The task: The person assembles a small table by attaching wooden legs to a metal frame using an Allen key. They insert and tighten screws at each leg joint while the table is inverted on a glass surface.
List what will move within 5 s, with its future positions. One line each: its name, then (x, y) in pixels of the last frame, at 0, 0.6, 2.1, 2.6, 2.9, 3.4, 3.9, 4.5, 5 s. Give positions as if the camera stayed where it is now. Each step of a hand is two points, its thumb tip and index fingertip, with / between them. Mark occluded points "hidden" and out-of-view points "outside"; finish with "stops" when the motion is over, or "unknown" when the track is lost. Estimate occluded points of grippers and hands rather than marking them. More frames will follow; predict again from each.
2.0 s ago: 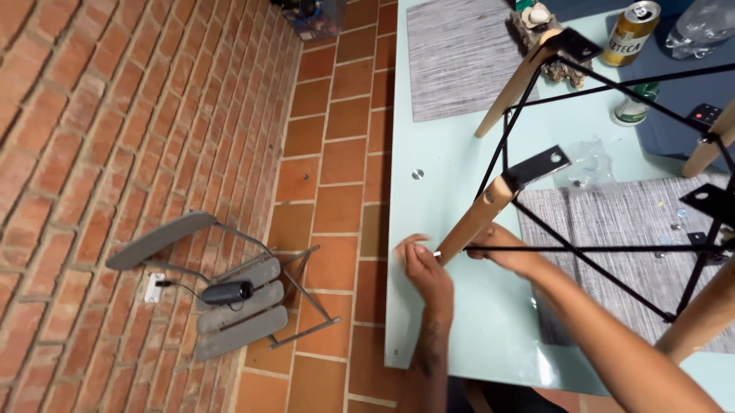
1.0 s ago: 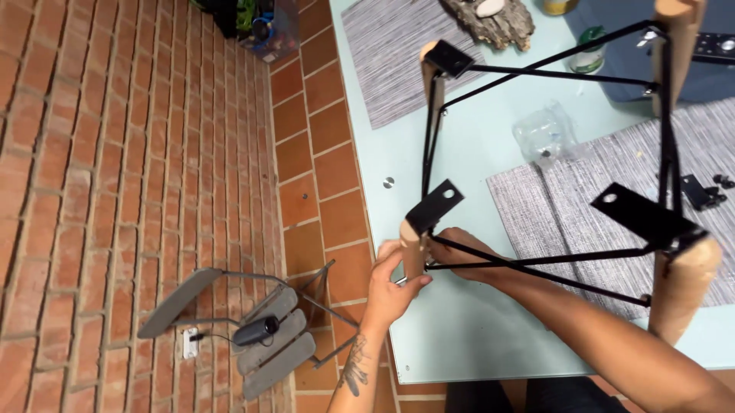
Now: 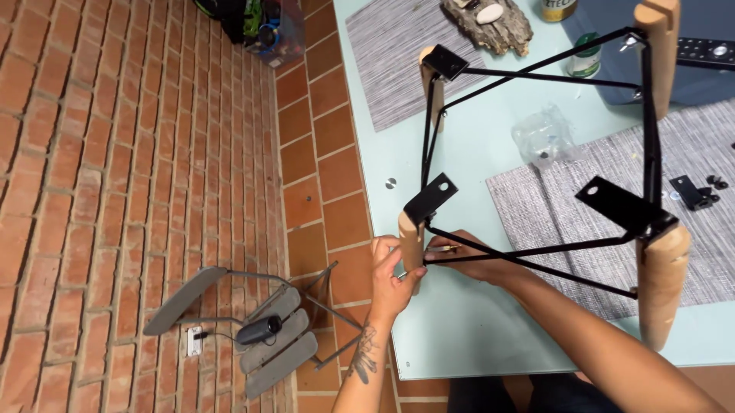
small flat metal wrench: (442, 249) hidden (432, 256) (431, 256) (430, 250) (426, 253) (436, 251) (430, 254) (426, 258)
right hand: (425, 256)/(428, 257) (425, 235)/(435, 254) (429, 233)/(421, 239) (429, 247)/(424, 250) (427, 236)/(427, 250) (418, 241)/(430, 249) (433, 249)/(420, 231) (429, 256)/(423, 255) (427, 243)/(434, 260)

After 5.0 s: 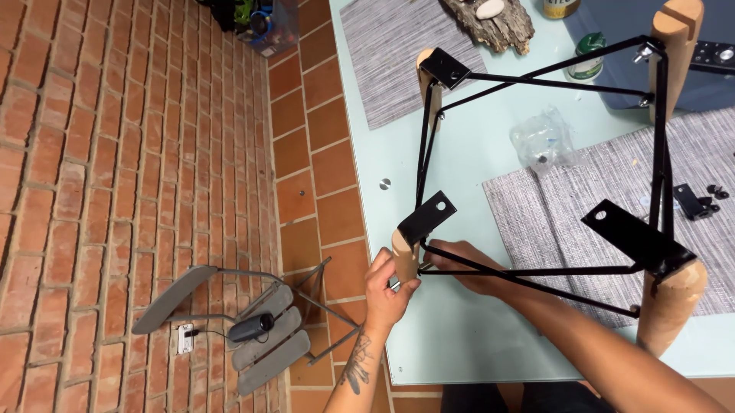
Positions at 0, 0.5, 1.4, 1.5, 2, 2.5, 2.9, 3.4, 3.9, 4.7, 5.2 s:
left hand: (420, 280)/(410, 272) (421, 283)/(411, 271) (419, 284)/(409, 275) (418, 284)/(410, 275) (419, 283)/(410, 275) (402, 285)/(396, 277) (384, 270)/(403, 289) (388, 268)/(407, 277) (393, 285)/(407, 273) (390, 300)/(395, 311) (395, 313)/(402, 309)
right hand: (427, 251)/(435, 267) (438, 259)/(425, 254) (421, 274)/(412, 247) (417, 266)/(429, 264) (415, 256)/(429, 262) (435, 251)/(426, 254) (437, 251)/(446, 266) (436, 246)/(430, 267) (446, 292)/(427, 246) (445, 263)/(428, 267) (434, 266)/(426, 268)

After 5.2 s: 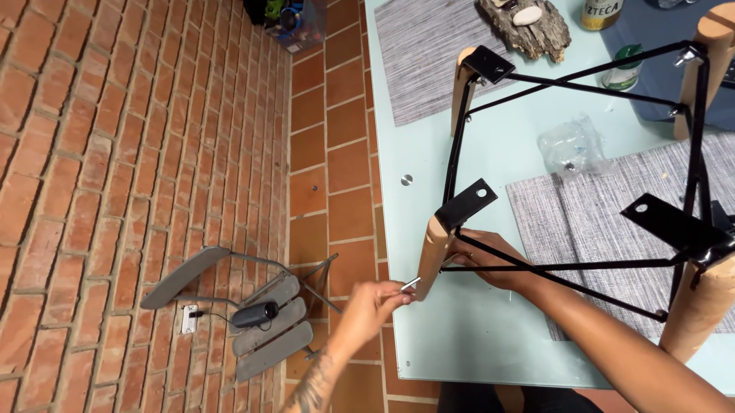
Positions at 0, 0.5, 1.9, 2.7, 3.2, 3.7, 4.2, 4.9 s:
left hand: (410, 298)/(417, 296) (412, 295)/(416, 302) (410, 300)/(416, 294) (406, 290)/(414, 308) (409, 292)/(399, 305) (408, 299)/(405, 313) (405, 300)/(401, 314) (405, 297)/(407, 307)
right hand: (451, 256)/(443, 258) (450, 252)/(472, 263) (436, 249)/(441, 271) (454, 265)/(437, 244) (448, 255)/(463, 264) (449, 272)/(445, 275) (456, 269)/(455, 269) (444, 259)/(464, 264)

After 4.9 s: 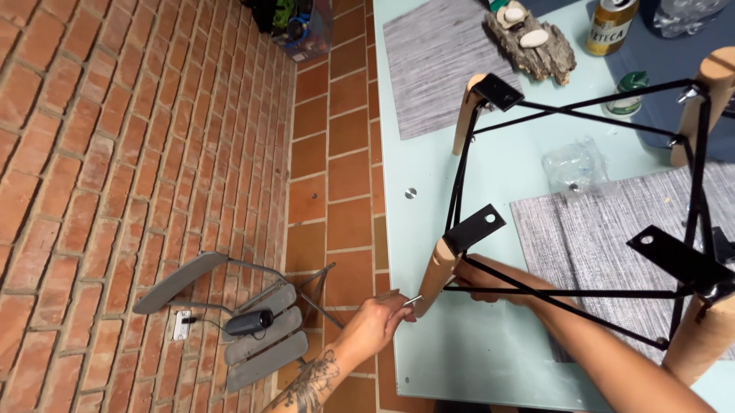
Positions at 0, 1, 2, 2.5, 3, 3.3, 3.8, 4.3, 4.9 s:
right hand: (448, 270)/(469, 276) (452, 272)/(448, 279) (455, 267)/(451, 272) (461, 271)/(443, 270) (452, 271)/(442, 274) (446, 265)/(451, 281) (466, 242)/(458, 252) (452, 270)/(437, 274) (448, 276)/(453, 277)

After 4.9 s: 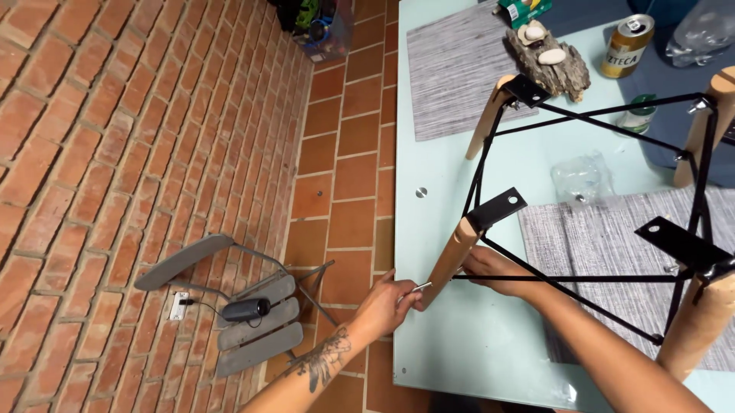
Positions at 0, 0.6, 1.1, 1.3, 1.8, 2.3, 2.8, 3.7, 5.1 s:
right hand: (463, 268)/(468, 270) (469, 251)/(455, 263) (465, 249)/(441, 266) (458, 245)/(459, 270) (463, 245)/(464, 269) (477, 255)/(456, 267) (469, 257)/(450, 271) (466, 245)/(472, 272) (467, 252)/(462, 275)

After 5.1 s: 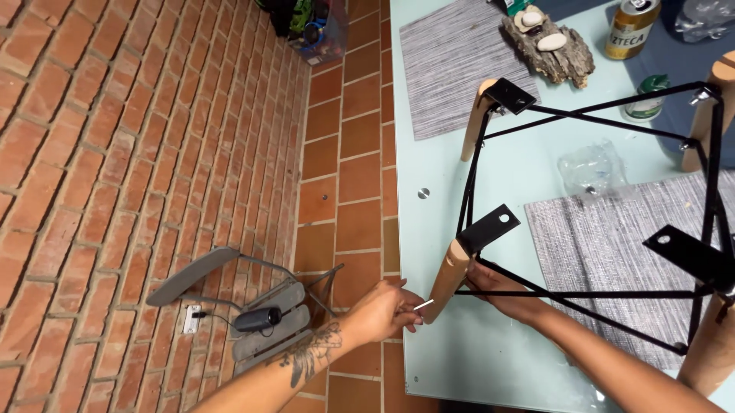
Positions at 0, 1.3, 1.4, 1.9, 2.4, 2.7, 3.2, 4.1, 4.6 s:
black metal table frame with wooden legs: (591, 212) (590, 203) (593, 202) (592, 210) (591, 209) (592, 207) (593, 203) (579, 198) (581, 197)
left hand: (423, 317)/(419, 322) (458, 292)/(442, 258) (461, 292)/(450, 262) (463, 292)/(443, 282) (463, 289)/(442, 278) (463, 291)/(444, 279) (459, 290)/(448, 272) (453, 288)/(439, 271) (454, 286)/(441, 268)
right hand: (467, 262)/(463, 285) (479, 272)/(461, 280) (475, 270)/(458, 278) (461, 258)/(473, 285) (472, 257)/(478, 273) (478, 262)/(464, 280) (474, 267)/(472, 279) (475, 273)/(446, 278) (459, 259)/(452, 280)

